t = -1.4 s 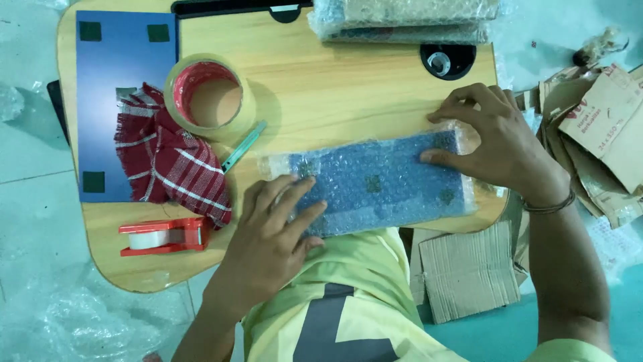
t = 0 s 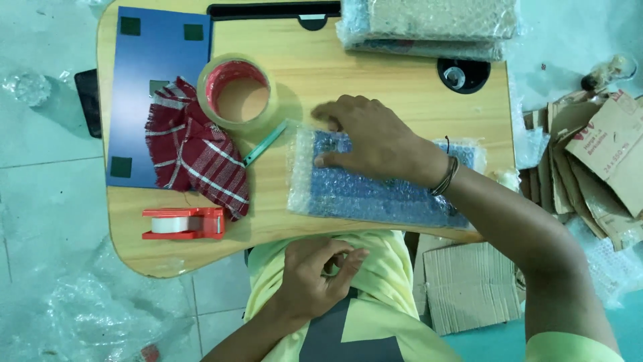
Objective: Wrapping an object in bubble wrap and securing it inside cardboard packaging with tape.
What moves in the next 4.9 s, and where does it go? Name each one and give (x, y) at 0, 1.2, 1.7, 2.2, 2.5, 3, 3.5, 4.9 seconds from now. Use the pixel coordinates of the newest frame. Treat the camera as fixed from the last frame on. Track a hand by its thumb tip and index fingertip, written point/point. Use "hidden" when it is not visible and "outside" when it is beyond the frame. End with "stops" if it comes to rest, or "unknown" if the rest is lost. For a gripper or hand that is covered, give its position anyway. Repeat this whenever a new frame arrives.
bubble-wrapped blue board: (384, 183) (356, 195) (352, 193) (354, 200) (351, 204) (355, 211) stops
left hand: (364, 255)/(354, 255) (325, 185)/(329, 180) (328, 151)/(332, 126) (326, 153)/(345, 141) (327, 158)/(343, 150) (329, 164)/(347, 157) (336, 187)/(351, 182) (331, 151)/(333, 137)
right hand: (321, 164)/(318, 113) (389, 180)/(380, 157) (385, 142)/(379, 120) (394, 151)/(383, 145) (394, 160)/(383, 155) (419, 171)/(392, 173) (400, 175)/(390, 149) (386, 155)/(352, 144)

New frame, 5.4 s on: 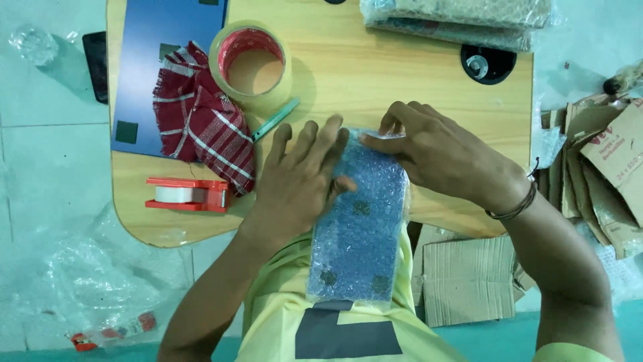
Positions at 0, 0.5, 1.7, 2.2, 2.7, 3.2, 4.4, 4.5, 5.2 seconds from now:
red tape dispenser: (188, 194) (188, 194) (343, 168) (339, 167) (344, 168) (344, 168) (344, 173) (345, 173) (273, 189)
left hand: (354, 177)/(337, 127) (246, 219)/(233, 154) (325, 199)/(339, 140) (331, 196)/(339, 139) (324, 195)/(335, 147) (329, 202)/(338, 148) (317, 201)/(343, 143) (319, 201)/(343, 143) (272, 214)/(259, 178)
right hand: (391, 161)/(365, 144) (394, 152)/(359, 142) (392, 159)/(374, 137) (366, 172)/(372, 168) (394, 172)/(397, 180) (393, 170)/(397, 178) (415, 179)/(404, 161) (410, 165)/(402, 144) (361, 153)/(376, 65)

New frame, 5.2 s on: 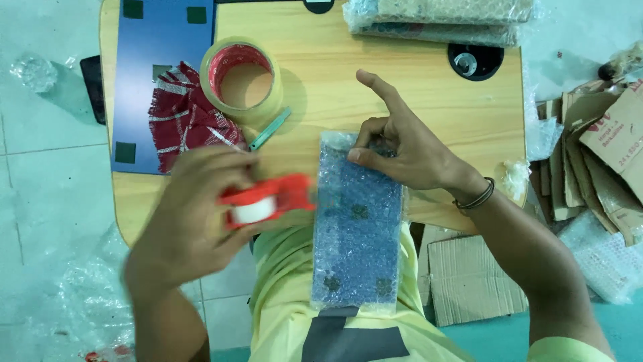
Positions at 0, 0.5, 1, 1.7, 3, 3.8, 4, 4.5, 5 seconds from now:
bubble-wrapped blue board: (360, 217) (361, 220) (366, 222) (375, 221) (377, 215) (371, 217) stops
red tape dispenser: (267, 202) (195, 216) (195, 216) (195, 216) (195, 216) (195, 216) (195, 216) (195, 216) (267, 215)
left hand: (268, 226)/(252, 193) (199, 264)/(162, 191) (342, 151)/(339, 150) (337, 135)/(330, 137) (319, 192)/(344, 180) (300, 186)/(331, 161) (301, 185)/(336, 161) (216, 253)/(171, 191) (252, 244)/(248, 195)
right hand: (353, 160)/(360, 73) (359, 162)/(355, 82) (378, 166)/(357, 84) (377, 150)/(374, 79) (352, 157)/(348, 150) (360, 145)/(348, 136) (362, 142)/(349, 129) (429, 132)/(430, 117) (401, 164)/(403, 152)

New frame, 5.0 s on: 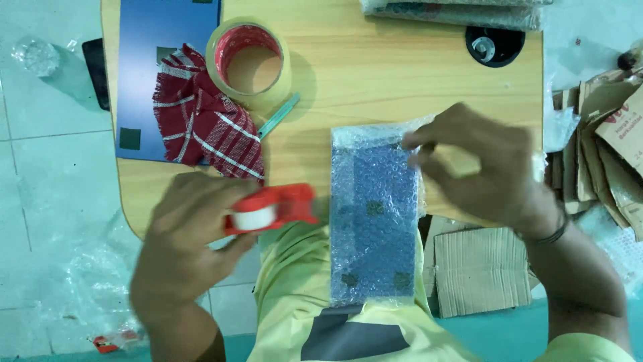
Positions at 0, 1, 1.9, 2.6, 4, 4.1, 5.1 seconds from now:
red tape dispenser: (269, 209) (337, 190) (331, 193) (334, 196) (335, 224) (337, 224) (343, 228)
left hand: (254, 238)/(250, 188) (318, 212)/(326, 162) (307, 213)/(315, 166) (303, 211)/(318, 169) (330, 235)/(321, 204) (331, 236)/(322, 206) (340, 241)/(329, 206)
right hand: (409, 157)/(412, 145) (383, 211)/(388, 208) (389, 210)/(405, 208) (388, 215)/(399, 208) (382, 224)/(395, 226) (383, 225)/(395, 226) (392, 228)/(406, 228)

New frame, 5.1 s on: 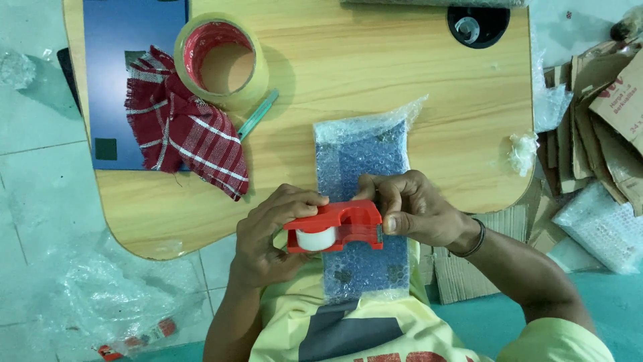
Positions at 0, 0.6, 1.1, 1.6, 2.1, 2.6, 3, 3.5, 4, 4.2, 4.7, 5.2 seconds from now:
bubble-wrapped blue board: (363, 201) (363, 201) (363, 201) (363, 201) (363, 201) (363, 201) (371, 212) (371, 216) (372, 219) (371, 219) (371, 218) (367, 211)
red tape dispenser: (333, 227) (312, 225) (184, 220) stops
left hand: (330, 242)/(316, 207) (294, 245)/(292, 205) (205, 239)/(159, 206) (234, 253)/(180, 217) (380, 244)/(425, 234) (375, 118)/(383, 105) (395, 131)/(404, 123) (395, 153)/(394, 158) (384, 158)/(393, 148) (381, 169)/(386, 160) (396, 212)/(416, 161) (356, 221)/(338, 180)
right hand: (383, 224)/(398, 223) (385, 220)/(414, 220) (426, 232)/(406, 220) (419, 243)/(404, 226) (432, 241)/(392, 151) (402, 156)/(433, 82) (405, 147)/(406, 132) (413, 149)/(396, 124) (408, 146)/(395, 125) (408, 150)/(393, 126) (411, 151)/(393, 126) (402, 149)/(400, 103)

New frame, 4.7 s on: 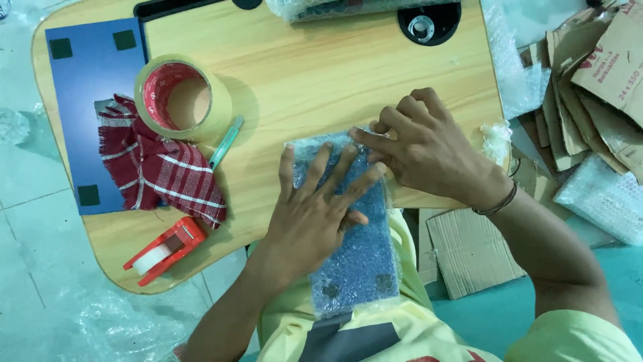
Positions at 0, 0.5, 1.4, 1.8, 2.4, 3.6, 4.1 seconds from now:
bubble-wrapped blue board: (349, 224) (342, 219) (345, 204) (354, 187) (386, 149) (406, 186) (415, 199)
left hand: (367, 218)/(378, 165) (314, 237)/(293, 198) (299, 299)/(302, 268) (278, 332)/(291, 247) (294, 248)/(272, 190) (292, 240)/(288, 198) (301, 278)/(287, 218)
right hand: (378, 153)/(353, 132) (365, 154)/(353, 109) (355, 168)/(342, 116) (396, 156)/(395, 117) (455, 136)/(467, 102) (463, 174)/(481, 157) (489, 203)/(504, 162)

